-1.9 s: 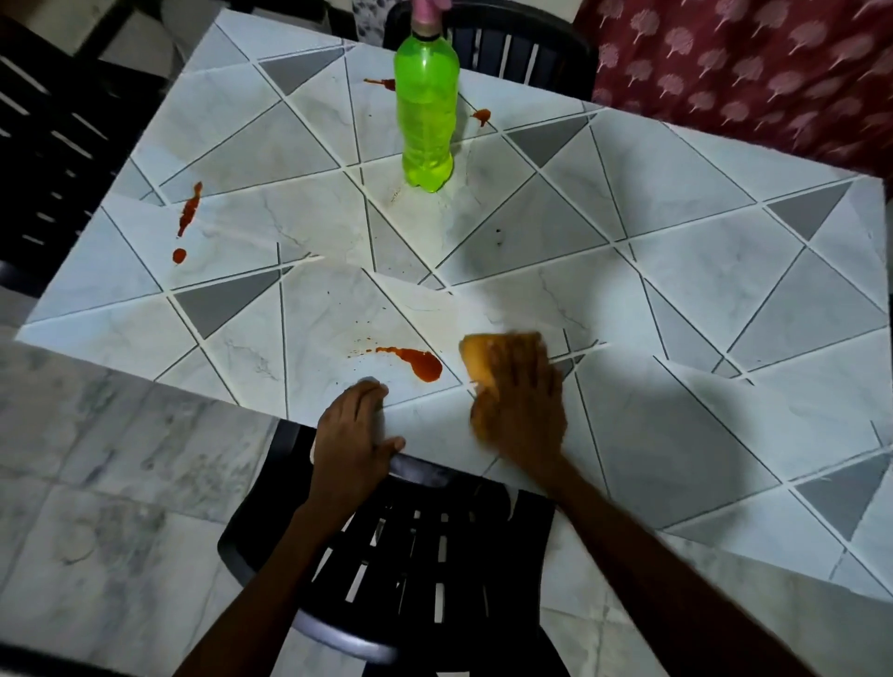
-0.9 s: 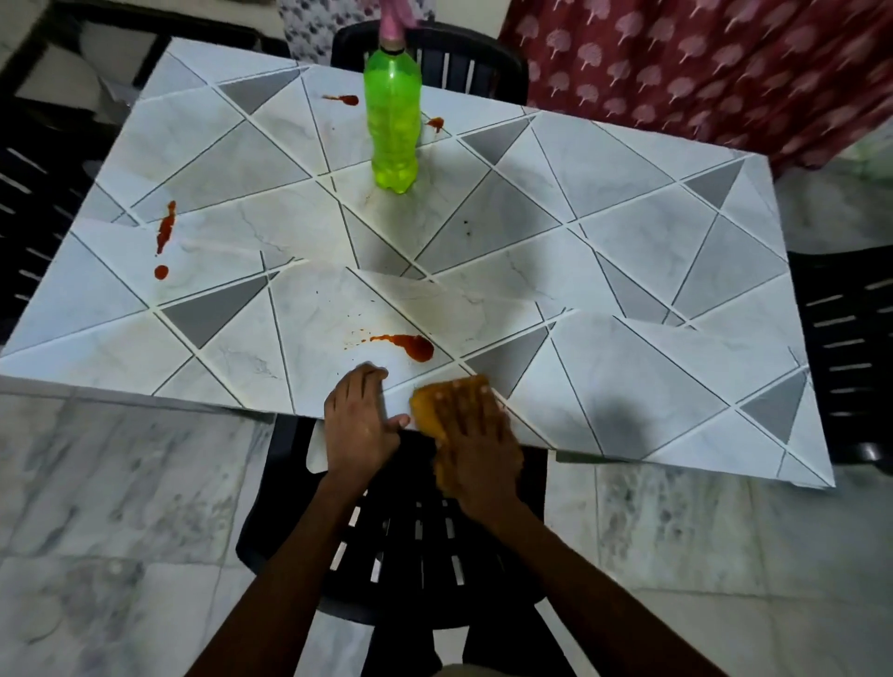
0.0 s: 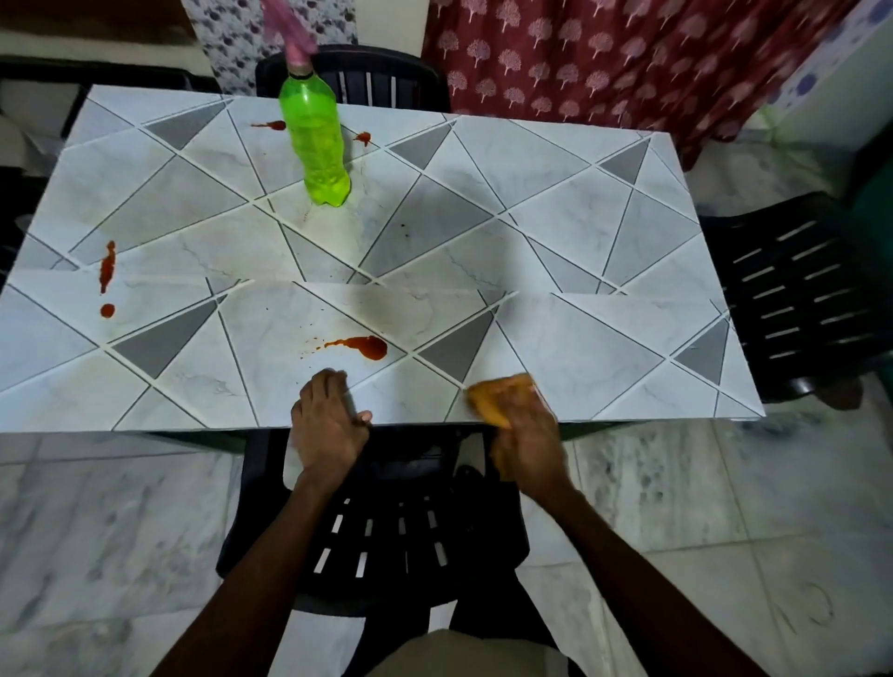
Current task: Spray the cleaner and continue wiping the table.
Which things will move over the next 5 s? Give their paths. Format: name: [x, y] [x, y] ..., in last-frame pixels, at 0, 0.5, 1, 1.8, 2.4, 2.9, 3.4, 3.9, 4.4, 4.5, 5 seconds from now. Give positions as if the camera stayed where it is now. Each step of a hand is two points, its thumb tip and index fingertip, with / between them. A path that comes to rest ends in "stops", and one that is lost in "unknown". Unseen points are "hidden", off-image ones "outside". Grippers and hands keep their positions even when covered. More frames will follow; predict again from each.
orange cleaning cloth: [502, 413] [504, 398] [667, 400] [694, 355] [615, 338] [548, 363] [485, 395] [442, 374] [317, 367] [318, 374] [457, 376]
left hand: [370, 421]/[342, 380] [439, 418]/[445, 390] [570, 396]/[564, 371] [598, 393]/[580, 365] [520, 408]/[498, 383] [445, 429]/[433, 394] [408, 440]/[407, 406] [366, 383]/[367, 375] [221, 355]/[231, 345] [227, 353]/[235, 345] [332, 325]/[339, 307]
right hand: [503, 429]/[499, 397] [500, 418]/[498, 380] [660, 419]/[661, 393] [686, 366]/[687, 343] [614, 348]/[607, 315] [544, 377]/[538, 348] [487, 389]/[474, 372] [460, 337]/[425, 347] [301, 371]/[311, 355] [308, 380]/[316, 357] [451, 378]/[458, 364]

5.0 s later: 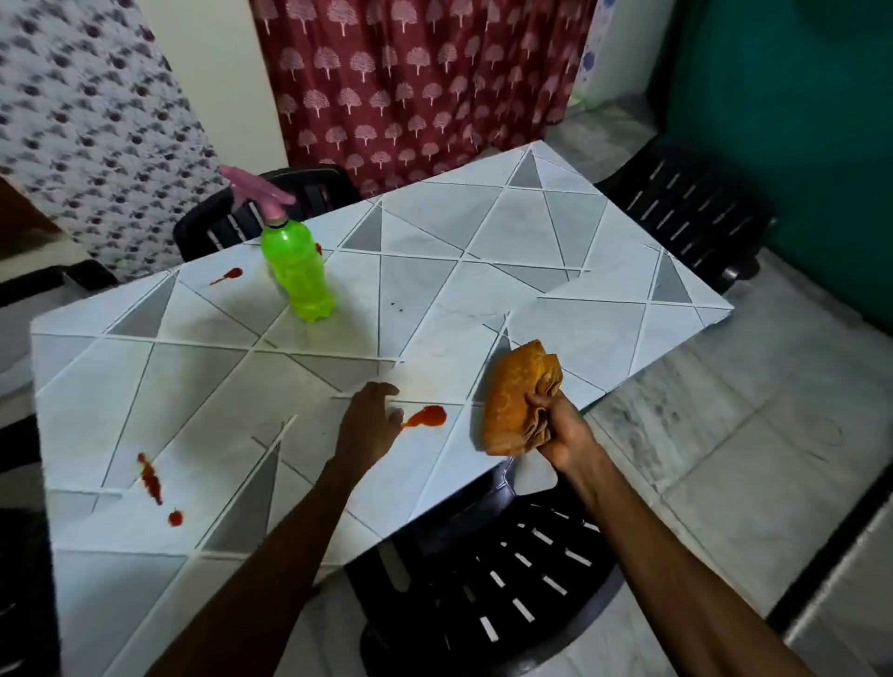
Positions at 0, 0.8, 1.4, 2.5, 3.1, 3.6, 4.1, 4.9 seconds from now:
orange cleaning cloth: [519, 399] [516, 365] [527, 368] stops
green spray bottle with pink trigger: [293, 260] [293, 260] [293, 260] [306, 349] [317, 364] [231, 414] [161, 483] [344, 495]
left hand: [396, 414]/[392, 396] [395, 391]/[394, 373] [245, 349]/[247, 347] [231, 369]/[215, 337] [220, 357]/[218, 343] [148, 399]/[134, 386] [94, 463]/[74, 455] [173, 510]/[149, 495]
right hand: [523, 402]/[516, 390] [533, 367]/[557, 352] [258, 248]/[306, 215] [287, 246]/[283, 249] [307, 268]/[299, 275] [206, 309]/[198, 332] [82, 395]/[76, 393] [311, 389]/[297, 375]

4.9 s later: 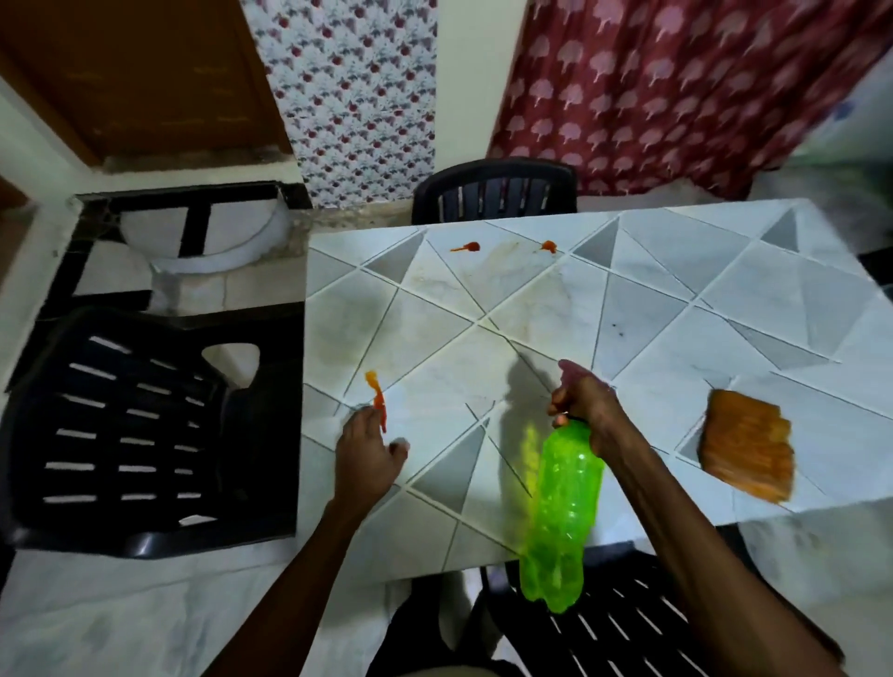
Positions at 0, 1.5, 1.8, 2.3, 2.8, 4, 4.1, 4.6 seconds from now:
green spray bottle with pink trigger: [564, 500] [482, 610] outside outside outside [561, 639] [553, 640] [698, 590]
left hand: [402, 444]/[381, 422] [351, 563]/[325, 509] [332, 587]/[297, 518] [369, 592]/[326, 509] [503, 582]/[488, 492] [477, 548]/[413, 480] [475, 552]/[414, 480] [589, 502]/[573, 447]
right hand: [566, 391]/[552, 372] [447, 496]/[431, 501] [389, 586]/[353, 566] [493, 587]/[485, 560] [708, 610]/[697, 630] [510, 527]/[500, 536] [515, 533]/[504, 546] [731, 513]/[720, 462]

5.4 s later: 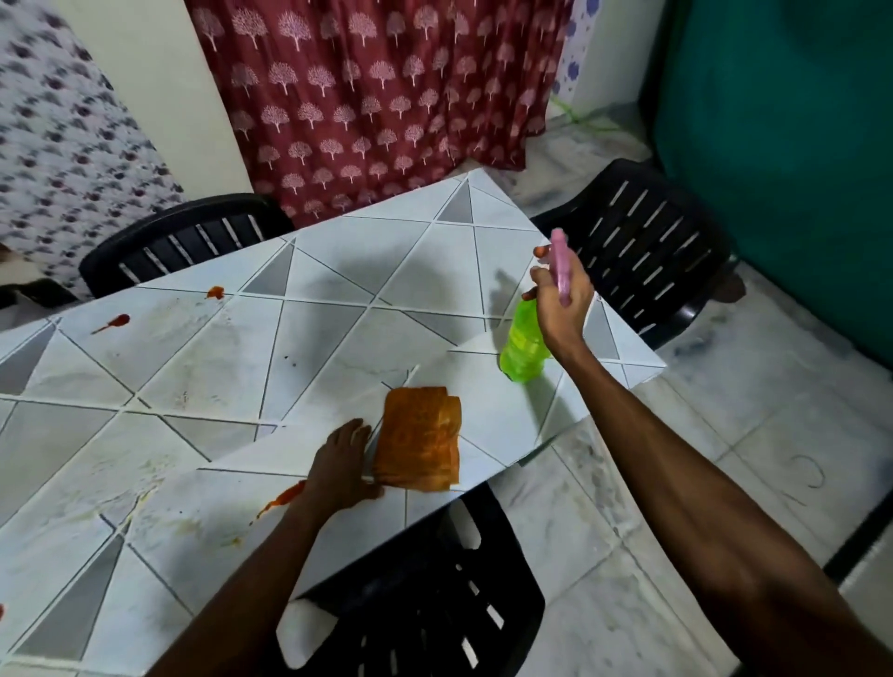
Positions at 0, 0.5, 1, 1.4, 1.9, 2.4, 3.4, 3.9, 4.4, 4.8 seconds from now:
orange cleaning cloth: [419, 437] [419, 437] [413, 431] [340, 418] [242, 314] [262, 290] [289, 343] [287, 383] [312, 420] [290, 450]
left hand: [383, 501]/[364, 430] [386, 501]/[366, 429] [354, 519]/[336, 468] [240, 477]/[231, 449] [180, 375]/[155, 329] [181, 374]/[169, 337] [180, 386]/[158, 333] [175, 384]/[152, 325] [174, 391]/[163, 360] [195, 441]/[185, 404]
right hand: [541, 273]/[546, 247] [520, 307]/[575, 285] [401, 494]/[410, 445] [335, 399]/[338, 399] [233, 300]/[231, 294] [216, 282]/[243, 253] [254, 343]/[270, 314] [252, 388]/[262, 353] [276, 420]/[289, 385] [256, 460]/[254, 419]

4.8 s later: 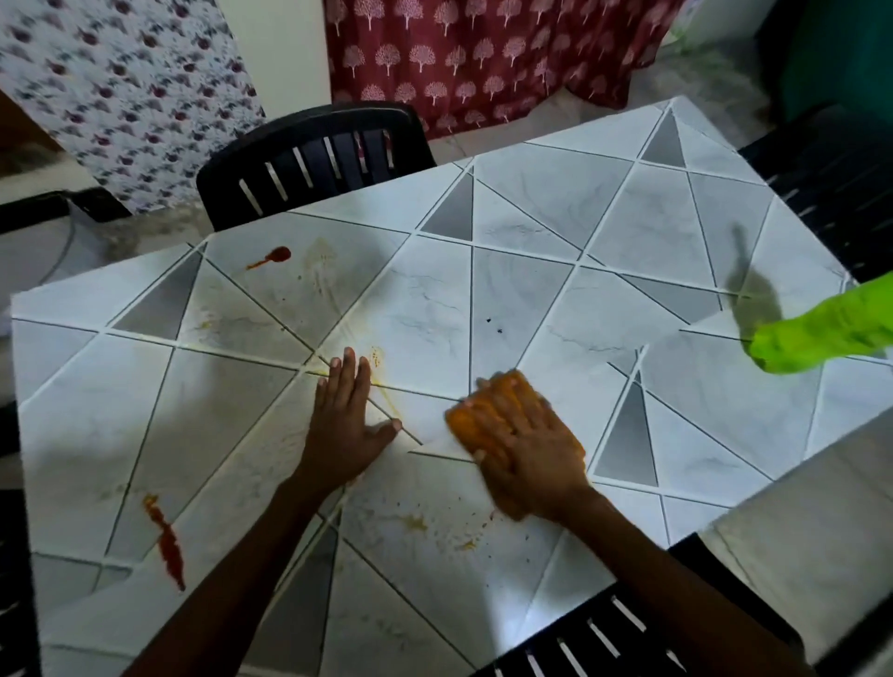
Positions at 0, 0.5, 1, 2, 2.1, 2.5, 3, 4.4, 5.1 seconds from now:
orange cleaning cloth: [509, 438] [475, 434] [528, 493] [507, 564] [525, 507] [530, 535] [502, 500] [516, 477] [397, 412]
left hand: [405, 420]/[367, 367] [397, 423]/[362, 363] [417, 455]/[403, 412] [416, 461]/[400, 411] [416, 461]/[398, 410] [415, 461]/[399, 411] [410, 466]/[395, 413] [353, 476]/[341, 410] [314, 437]/[279, 365]
right hand: [481, 450]/[473, 399] [440, 439]/[440, 389] [493, 503]/[491, 447] [466, 591]/[458, 529] [495, 513]/[485, 459] [494, 551]/[493, 489] [465, 508]/[470, 452] [477, 458]/[509, 415] [355, 415]/[376, 364]

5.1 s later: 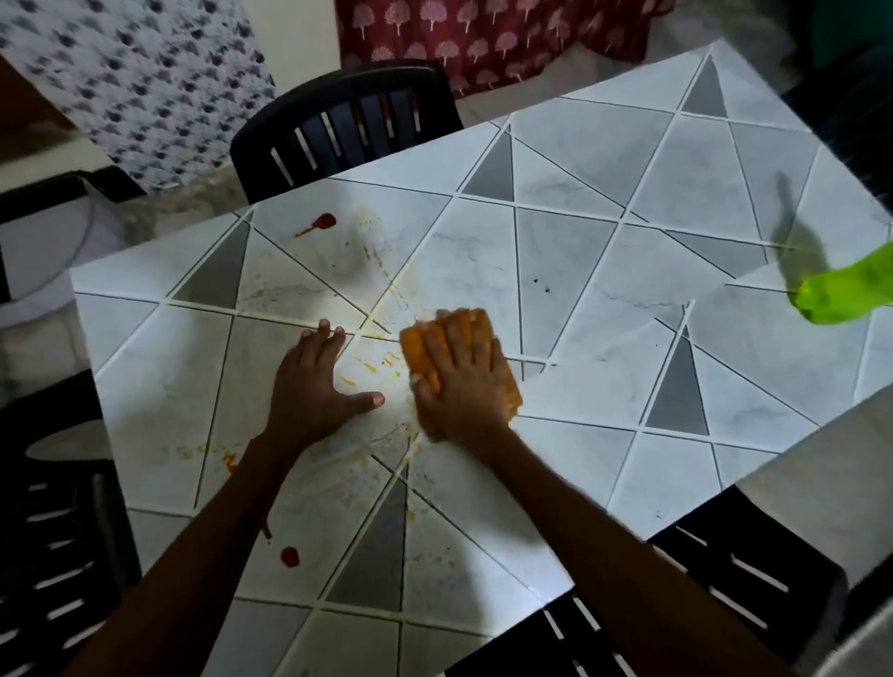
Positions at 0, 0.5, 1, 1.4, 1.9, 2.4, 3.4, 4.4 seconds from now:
orange cleaning cloth: [458, 371] [453, 312] [443, 275] [451, 287] [437, 264] [395, 237] [387, 336] [289, 355]
left hand: [382, 397]/[339, 330] [335, 349]/[301, 312] [320, 342]/[298, 306] [297, 326]/[273, 291] [284, 301]/[250, 265] [251, 291]/[242, 272] [220, 311]/[195, 288] [201, 342]/[176, 319]
right hand: [419, 375]/[435, 326] [412, 306]/[437, 267] [404, 267]/[433, 232] [422, 283]/[443, 243] [418, 267]/[432, 225] [374, 239]/[383, 199] [371, 354]/[365, 303] [281, 385]/[258, 334]

